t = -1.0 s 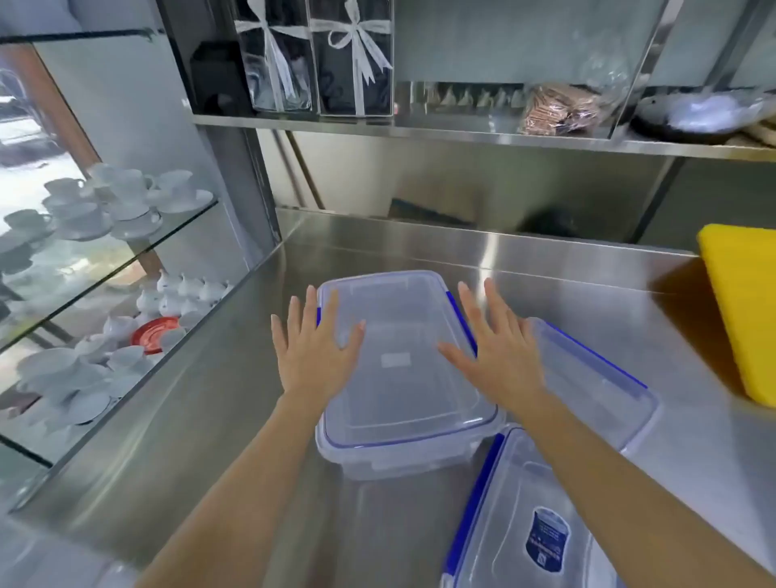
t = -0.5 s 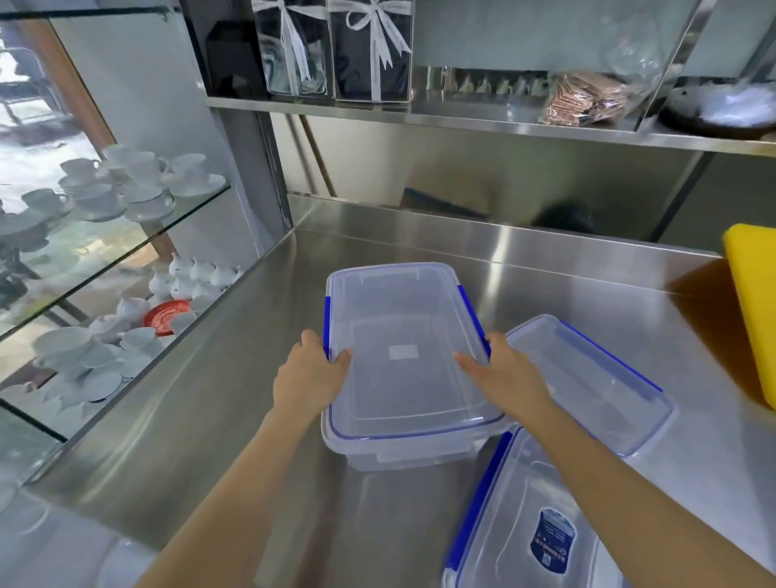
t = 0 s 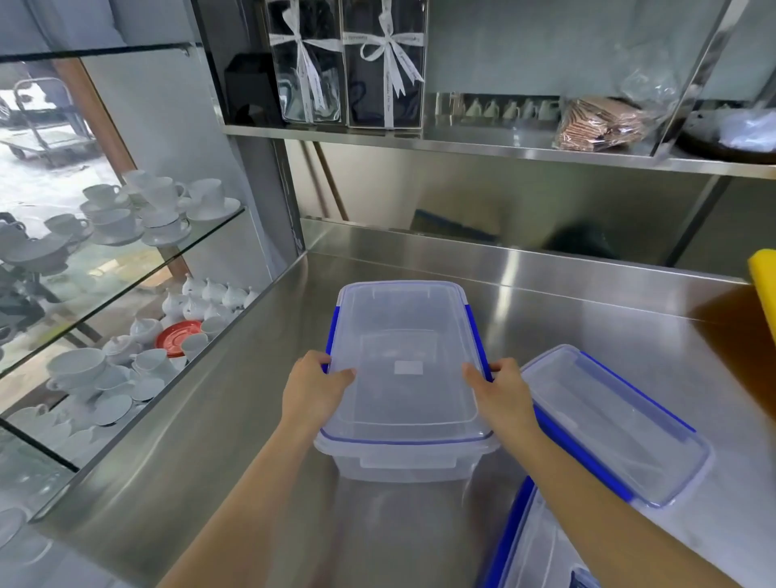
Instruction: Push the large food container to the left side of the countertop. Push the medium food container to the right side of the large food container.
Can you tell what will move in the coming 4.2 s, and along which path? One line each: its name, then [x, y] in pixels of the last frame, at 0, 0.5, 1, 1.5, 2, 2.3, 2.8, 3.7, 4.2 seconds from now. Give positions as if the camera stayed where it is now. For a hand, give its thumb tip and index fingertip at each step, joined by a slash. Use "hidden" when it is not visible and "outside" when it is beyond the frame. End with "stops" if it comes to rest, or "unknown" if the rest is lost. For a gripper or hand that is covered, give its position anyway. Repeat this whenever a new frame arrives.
large clear food container with blue clips: [406, 373] [373, 313] [370, 285] [368, 284] [354, 284] stops
narrow clear food container with blue clips: [614, 423] [614, 423] [614, 423] [614, 423] [595, 430] [590, 427] [538, 387] [479, 303] [476, 292]
left hand: [352, 367]/[338, 364] [347, 302]/[316, 291] [344, 282]/[318, 259] [347, 281]/[333, 266] [535, 391]/[495, 413] [563, 411]/[548, 420] [525, 332]/[490, 326] [473, 322]/[458, 292] [485, 330]/[464, 294]
right hand: [464, 362]/[484, 366] [401, 316]/[427, 315] [386, 287]/[413, 285] [420, 278]/[442, 276] [575, 360]/[591, 349] [598, 379]/[618, 386] [561, 351]/[587, 356] [501, 329]/[504, 298] [502, 318]/[511, 298]

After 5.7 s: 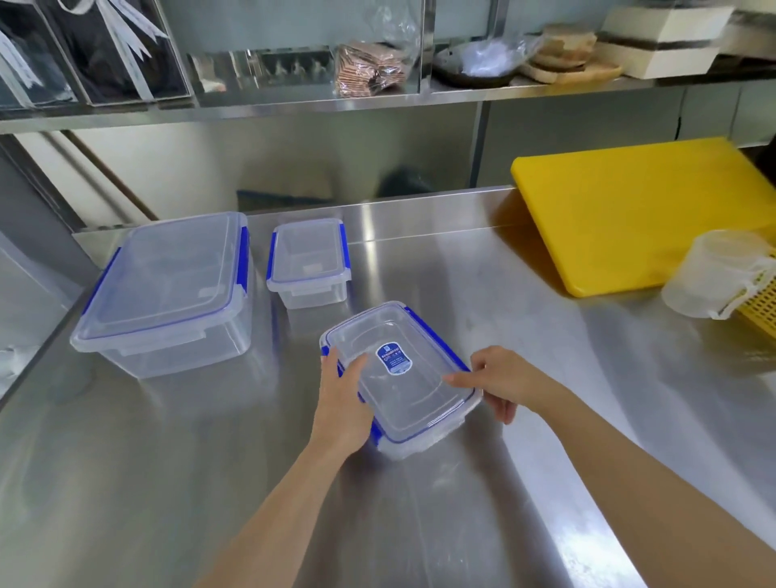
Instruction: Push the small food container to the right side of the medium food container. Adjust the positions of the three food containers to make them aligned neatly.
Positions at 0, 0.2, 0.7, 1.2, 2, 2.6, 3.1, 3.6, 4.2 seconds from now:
narrow clear food container with blue clips: [309, 258] [309, 258] [309, 258] [309, 258] [309, 258] [309, 258] [334, 255] [363, 246] [361, 238]
clear food container with blue label: [399, 375] [406, 370] [420, 322] [408, 256] [465, 242] [493, 228] stops
left hand: [359, 401]/[366, 347] [351, 371]/[344, 370] [421, 367]/[384, 309] [407, 284]/[378, 255] [460, 256]/[437, 248] [390, 225]/[368, 216] [320, 265]/[307, 261] [349, 254]/[328, 256] [150, 241]/[116, 248]
right hand: [442, 377]/[478, 389] [447, 385]/[472, 393] [446, 366]/[447, 302] [425, 275]/[428, 246] [475, 243]/[481, 227] [467, 234]/[479, 220] [347, 288]/[359, 248] [374, 281]/[387, 242] [283, 256]/[297, 250]

